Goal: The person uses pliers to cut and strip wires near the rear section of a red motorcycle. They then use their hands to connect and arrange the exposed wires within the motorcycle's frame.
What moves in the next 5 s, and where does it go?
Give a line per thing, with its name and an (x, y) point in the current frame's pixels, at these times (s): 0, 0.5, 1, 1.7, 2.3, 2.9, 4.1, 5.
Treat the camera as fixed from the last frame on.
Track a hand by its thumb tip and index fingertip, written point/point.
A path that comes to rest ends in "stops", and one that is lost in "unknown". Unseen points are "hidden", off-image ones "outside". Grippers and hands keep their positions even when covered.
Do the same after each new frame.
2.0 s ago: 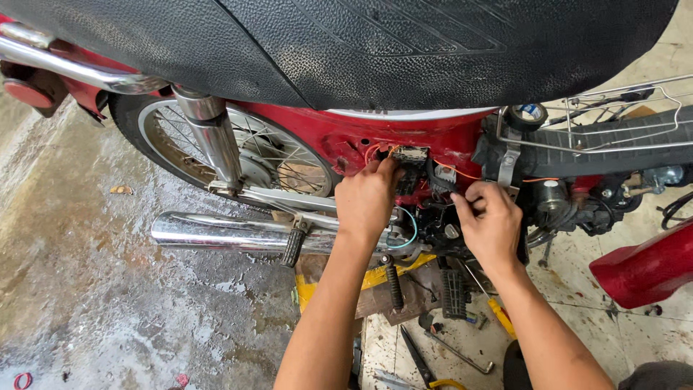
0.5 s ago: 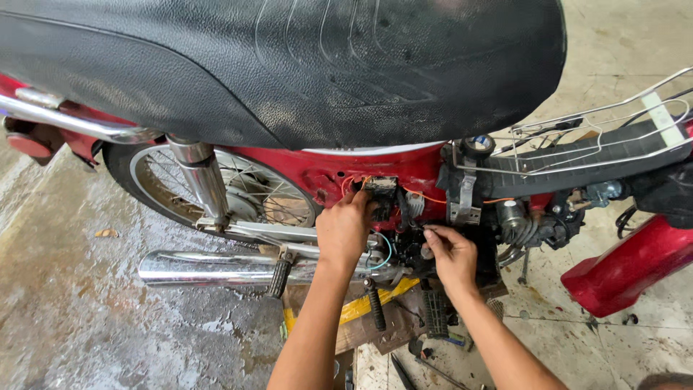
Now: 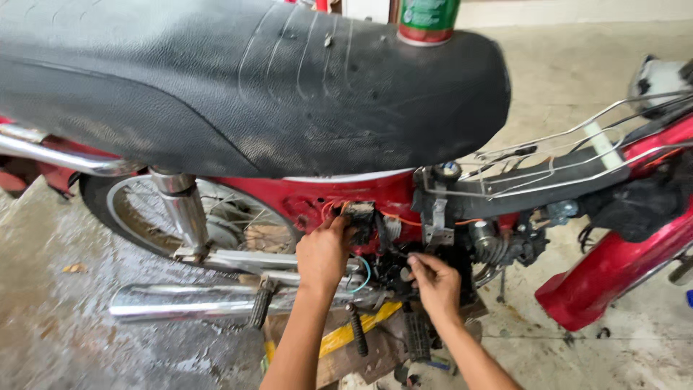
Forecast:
teal and orange wire: (367, 273) (367, 273) (367, 273) (367, 273) (367, 273) (367, 273) hidden (350, 267)
left hand: (352, 238)/(346, 234) (351, 238)/(345, 236) (350, 238)/(342, 238) (351, 239)/(344, 237) (349, 239)/(340, 228) (350, 242)/(348, 231) (378, 248)/(379, 251) (383, 246)/(384, 250)
right hand: (412, 266)/(410, 261) (424, 262)/(418, 256) (399, 262)/(398, 256) (402, 272)/(399, 268) (379, 298)/(373, 279) (391, 267)/(377, 248) (428, 278)/(413, 275) unknown

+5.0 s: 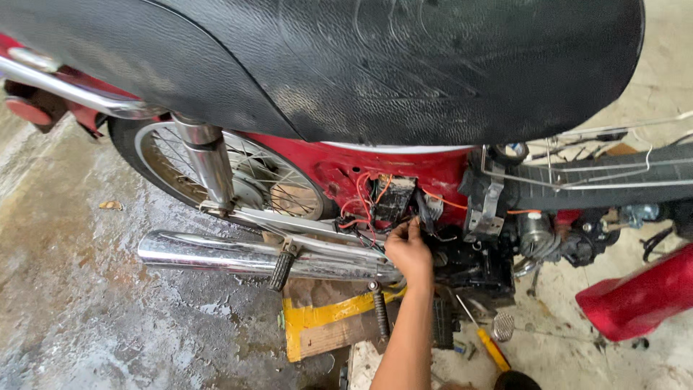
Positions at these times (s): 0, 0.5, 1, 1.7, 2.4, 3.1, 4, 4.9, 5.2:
scissors with orange and yellow handles: hidden hidden hidden (475, 287) (450, 281) (440, 277) (447, 275) (458, 269) (447, 272)
teal and orange wire: (381, 244) (377, 250) (378, 251) (377, 254) (367, 253) (365, 255) (368, 253) (365, 256) (366, 250)
left hand: (418, 223)/(418, 228) (415, 216)/(414, 222) (420, 220)/(423, 228) (414, 221)/(420, 223) (412, 223)/(406, 215) stops

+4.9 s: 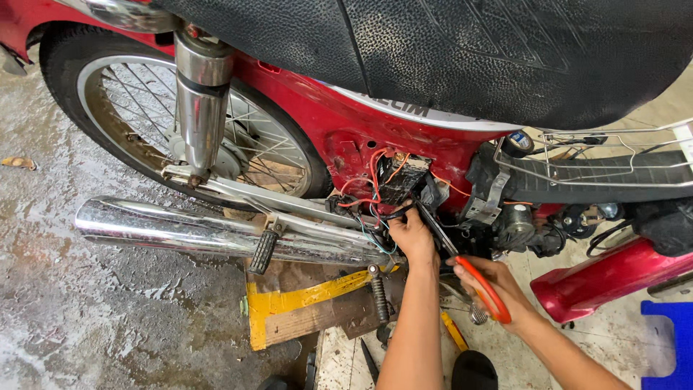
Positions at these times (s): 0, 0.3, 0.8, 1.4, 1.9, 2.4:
scissors with orange and yellow handles: (457, 259) (450, 261) (465, 251) (477, 238) (472, 262) (502, 293)
left hand: (408, 207)/(407, 202) (411, 208)/(409, 202) (408, 213)/(411, 221) (406, 222)/(411, 225) (399, 230)/(406, 229) (408, 227)/(408, 218)
right hand: (458, 279)/(450, 265) (446, 272)/(444, 281) (462, 266)/(454, 264) (474, 257)/(469, 255) (470, 283)/(471, 276) (500, 315)/(488, 300)

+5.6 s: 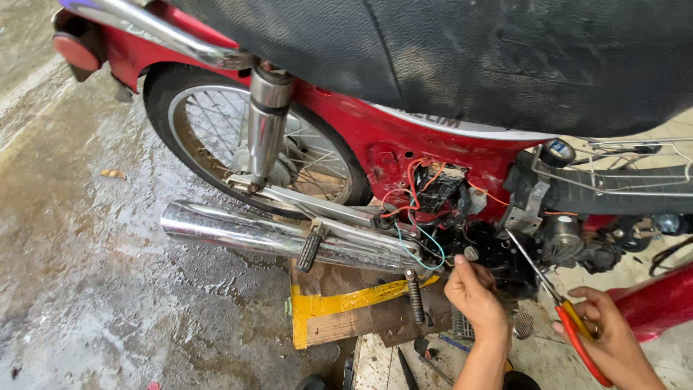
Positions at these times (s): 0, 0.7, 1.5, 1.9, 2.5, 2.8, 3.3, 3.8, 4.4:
scissors with orange and yellow handles: (561, 305) (577, 319) (580, 336) (566, 333) (566, 346) (580, 341) (571, 339) (565, 341) (553, 332)
teal and orange wire: (432, 251) (430, 246) (431, 233) (441, 249) (436, 233) (448, 235) (465, 249) (471, 280) (450, 216)
left hand: (458, 265)/(484, 292) (474, 248)/(470, 235) (410, 241)/(412, 235) (419, 243)/(412, 227) (404, 216)/(403, 213) (411, 226)/(412, 221) (476, 313)/(446, 315) (461, 351)/(444, 342) (414, 306)/(415, 257)
right hand: (553, 331)/(565, 296) (567, 345)/(576, 314) (571, 369)/(579, 325) (562, 371)/(562, 322) outside/(557, 333) (581, 386)/(568, 333) (575, 381)/(566, 332) (571, 382)/(559, 330) (550, 374)/(542, 326)

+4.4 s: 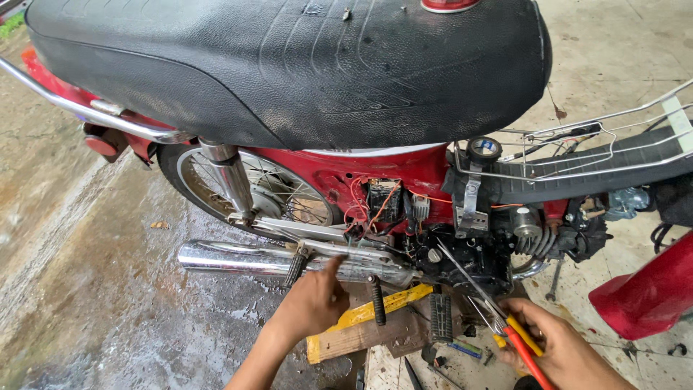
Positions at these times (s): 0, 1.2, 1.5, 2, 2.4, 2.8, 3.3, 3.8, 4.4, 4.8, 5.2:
scissors with orange and yellow handles: (502, 319) (515, 299) (474, 242) (504, 215) (542, 187) (506, 196) (461, 213) (474, 216) (461, 269) (444, 265) (439, 260)
teal and orange wire: (374, 222) (421, 233) (453, 238) (420, 224) (428, 197) (433, 163) (439, 164) (442, 178) (431, 174) (422, 178) (417, 180)
left hand: (344, 302)/(350, 261) (411, 255)/(408, 254) (438, 255)/(461, 245) (359, 248)/(368, 239) (357, 207)/(358, 201) (401, 214)/(403, 183) (424, 230)/(433, 207) (440, 222)/(434, 224) (415, 211)/(417, 216) (403, 219)/(407, 225) (398, 216)/(400, 224)
right hand: (500, 360)/(494, 314) (496, 331)/(504, 288) (460, 258)/(470, 227) (487, 224)/(496, 200) (517, 202)/(537, 182) (473, 215)/(494, 192) (439, 232)/(451, 207) (449, 239)/(464, 207) (464, 281)/(441, 277) (446, 275)/(425, 273) (434, 270)/(423, 270)

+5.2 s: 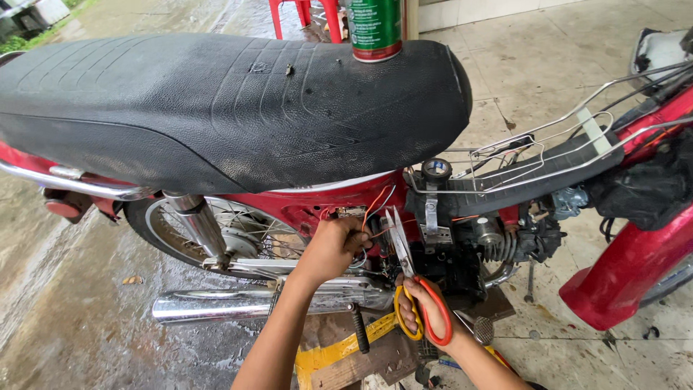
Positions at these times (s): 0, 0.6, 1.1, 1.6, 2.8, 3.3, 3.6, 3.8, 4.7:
scissors with orange and yellow handles: (410, 276) (415, 281) (416, 277) (417, 282) (412, 268) (414, 286) (408, 289) (394, 278) (420, 340)
teal and orange wire: (376, 204) (379, 203) (389, 191) (384, 194) (382, 206) (374, 206) (386, 209) (397, 217) (349, 264)
left hand: (363, 240)/(366, 247) (370, 243)/(370, 246) (374, 235)/(381, 234) (365, 241)/(362, 233) (361, 233)/(362, 228) (356, 224)/(352, 221) (359, 230)/(363, 227) (369, 235)/(375, 231) (335, 284)/(338, 273)
right hand: (406, 287)/(397, 289) (409, 294)/(400, 295) (412, 295)/(403, 294) (412, 297)/(403, 297) (411, 281)/(398, 286) (407, 304)/(404, 305) (395, 310)/(408, 288) (388, 292)/(396, 280) (411, 365)/(410, 351)

